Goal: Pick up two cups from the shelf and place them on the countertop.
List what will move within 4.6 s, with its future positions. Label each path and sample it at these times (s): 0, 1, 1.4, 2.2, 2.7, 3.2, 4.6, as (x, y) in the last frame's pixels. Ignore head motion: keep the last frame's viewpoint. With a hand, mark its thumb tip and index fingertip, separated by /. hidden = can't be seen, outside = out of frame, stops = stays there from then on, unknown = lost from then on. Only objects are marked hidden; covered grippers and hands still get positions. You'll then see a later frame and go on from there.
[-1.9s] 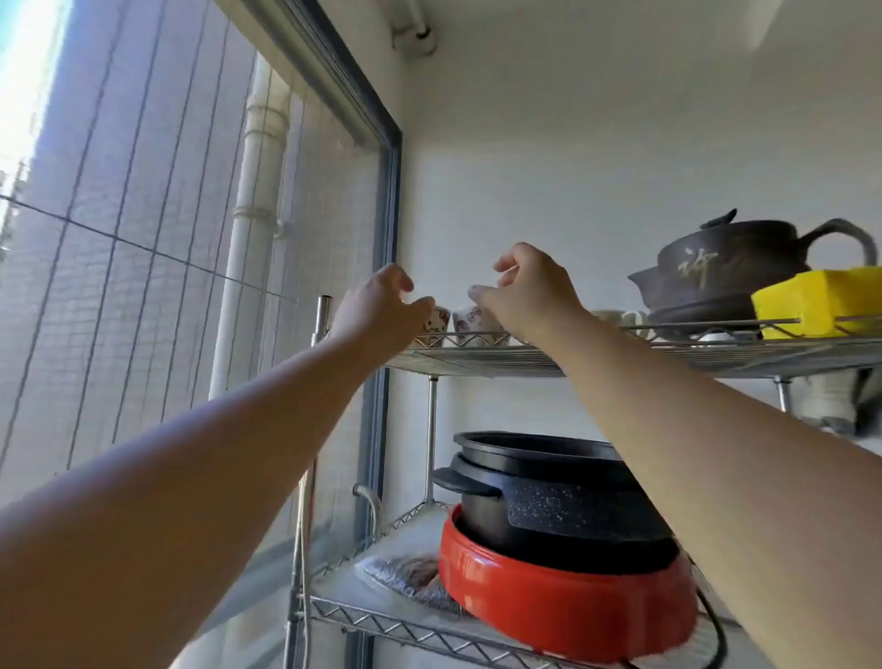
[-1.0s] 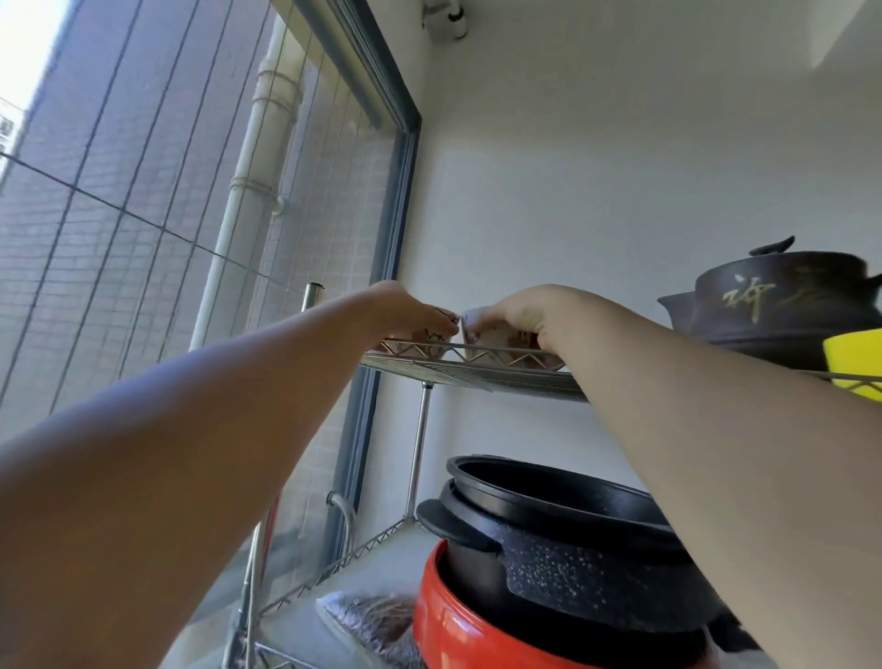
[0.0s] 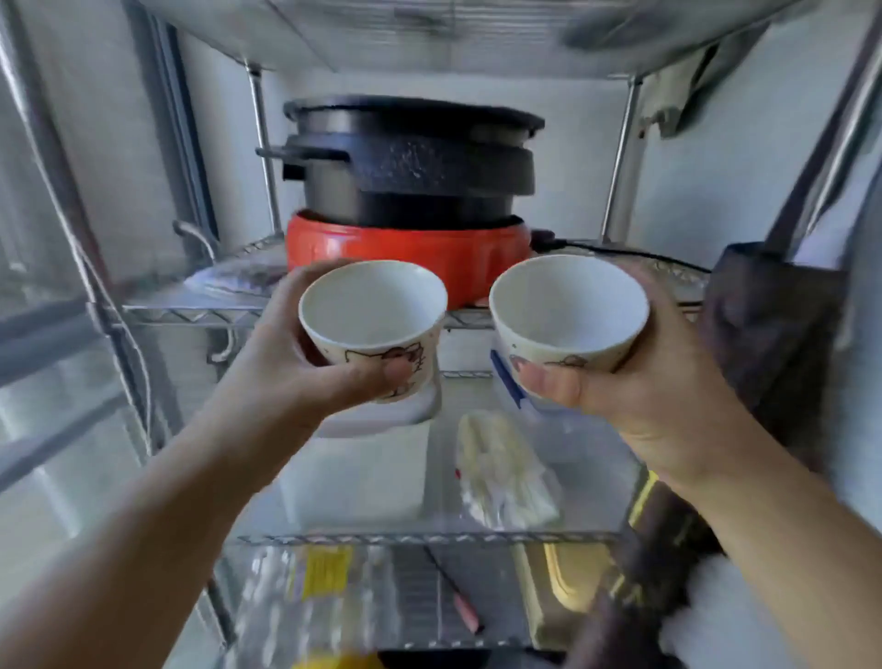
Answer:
white Hello Kitty cup: (375, 328) outside outside hidden hidden hidden hidden
left hand: (410, 383)/(375, 271) outside unknown

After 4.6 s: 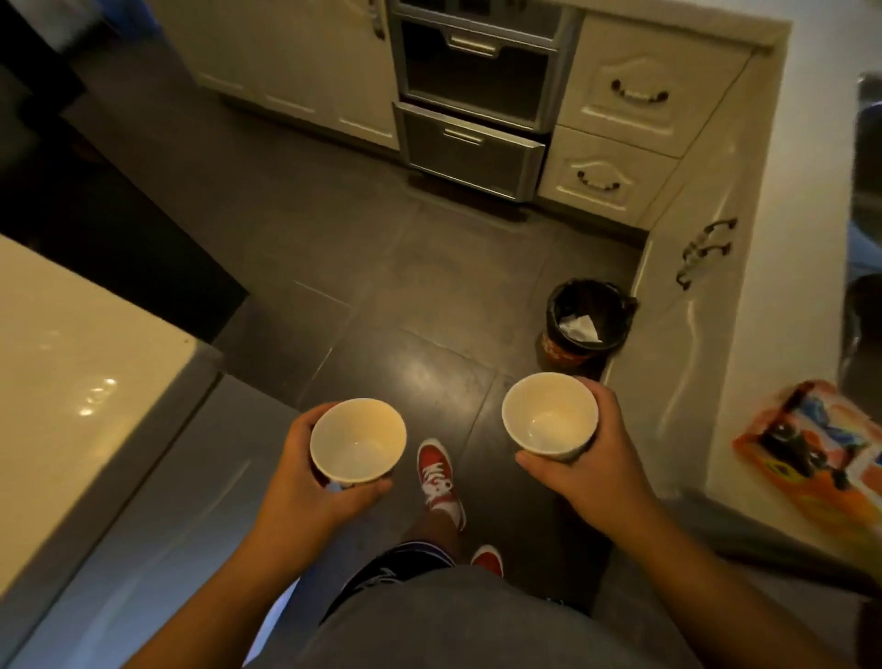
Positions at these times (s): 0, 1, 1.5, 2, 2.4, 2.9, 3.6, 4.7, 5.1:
white Hello Kitty cup: (358, 441) (415, 90) (279, 53) outside outside outside outside outside outside
white patterned cup: (550, 415) (532, 105) (362, 19) outside outside outside outside outside outside
left hand: (388, 485)/(342, 409) (439, 108)/(403, 71) (308, 57)/(261, 46) outside outside outside outside outside outside
right hand: (514, 464)/(563, 377) (511, 113)/(534, 67) (355, 29)/outside outside outside outside outside outside outside

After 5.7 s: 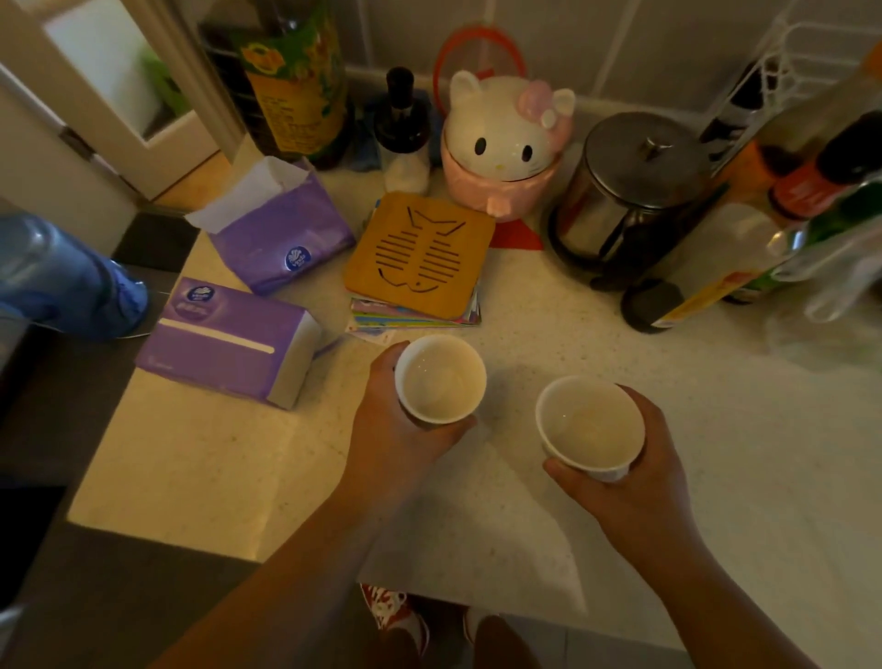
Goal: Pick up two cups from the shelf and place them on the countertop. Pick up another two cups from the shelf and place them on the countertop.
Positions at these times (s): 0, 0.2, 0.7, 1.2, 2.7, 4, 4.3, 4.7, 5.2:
white patterned cup: (590, 428) (590, 421) (568, 409) (559, 402) (554, 389) hidden hidden hidden hidden
left hand: (478, 419)/(418, 340) (481, 418)/(425, 336) (437, 464)/(376, 388) (434, 463)/(376, 391) outside outside outside outside outside
right hand: (549, 476)/(613, 382) (550, 468)/(609, 377) (526, 455)/(594, 370) (516, 449)/(587, 367) outside outside outside outside outside

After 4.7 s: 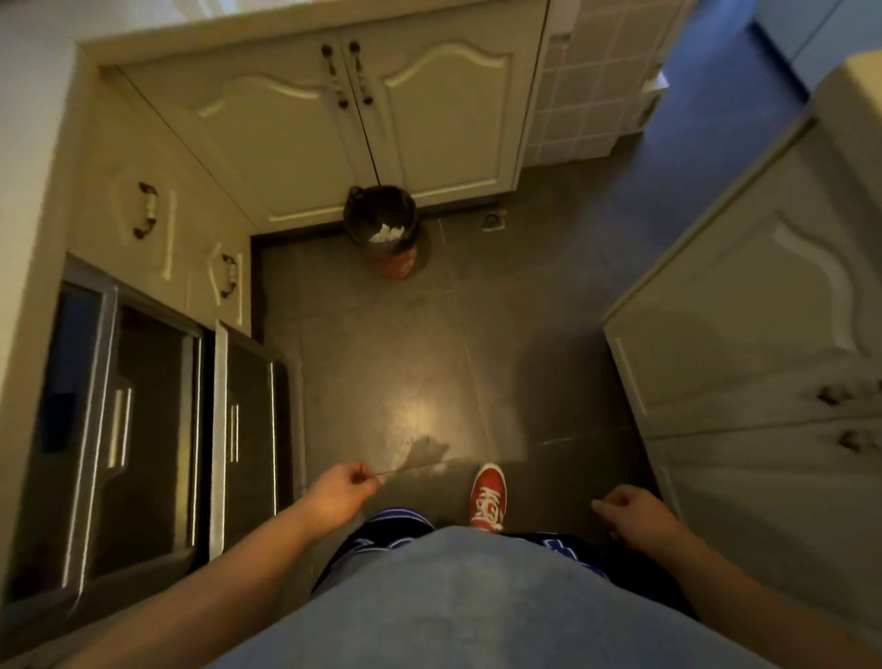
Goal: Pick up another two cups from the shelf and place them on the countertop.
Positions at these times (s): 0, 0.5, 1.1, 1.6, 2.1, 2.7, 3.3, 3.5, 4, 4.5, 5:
left hand: (383, 478)/(377, 487) (339, 351)/(335, 360) (483, 162)/(478, 166) (510, 105)/(500, 113) (618, 41)/(610, 40) outside/(779, 3) outside outside outside outside outside
right hand: (591, 505)/(601, 516) (525, 301)/(534, 307) (602, 274)/(609, 287) (633, 129)/(637, 135) (734, 93)/(735, 102) (861, 107)/(864, 112) outside outside outside outside outside

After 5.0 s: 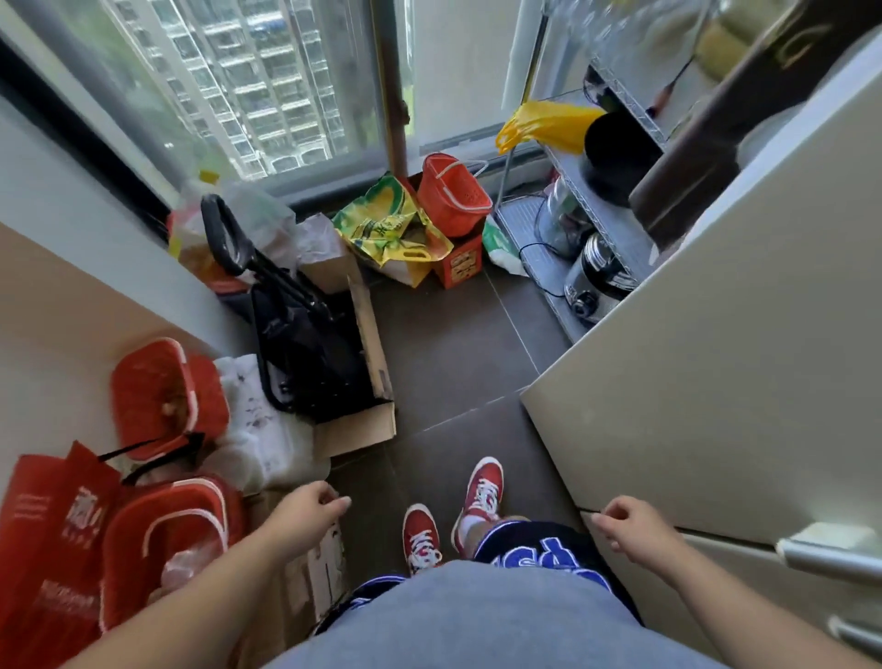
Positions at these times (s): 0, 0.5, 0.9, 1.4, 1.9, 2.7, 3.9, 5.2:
left hand: (351, 499)/(342, 507) (483, 267)/(486, 268) (619, 15)/(614, 26) outside unknown
right hand: (593, 519)/(606, 531) (575, 277)/(574, 283) (646, 26)/(643, 28) outside unknown

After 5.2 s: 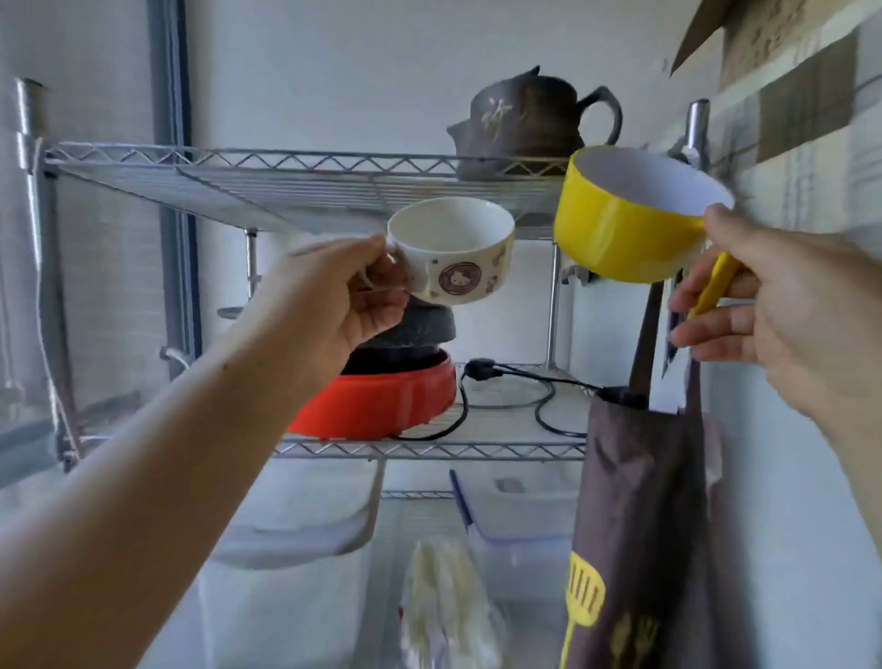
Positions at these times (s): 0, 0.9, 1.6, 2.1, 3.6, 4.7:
white mug with handle: (451, 250) outside outside hidden hidden hidden
yellow cartoon mug: (639, 215) outside hidden hidden hidden hidden
left hand: (381, 237)/(393, 262) outside outside unknown
right hand: (706, 198)/(690, 279) outside unknown

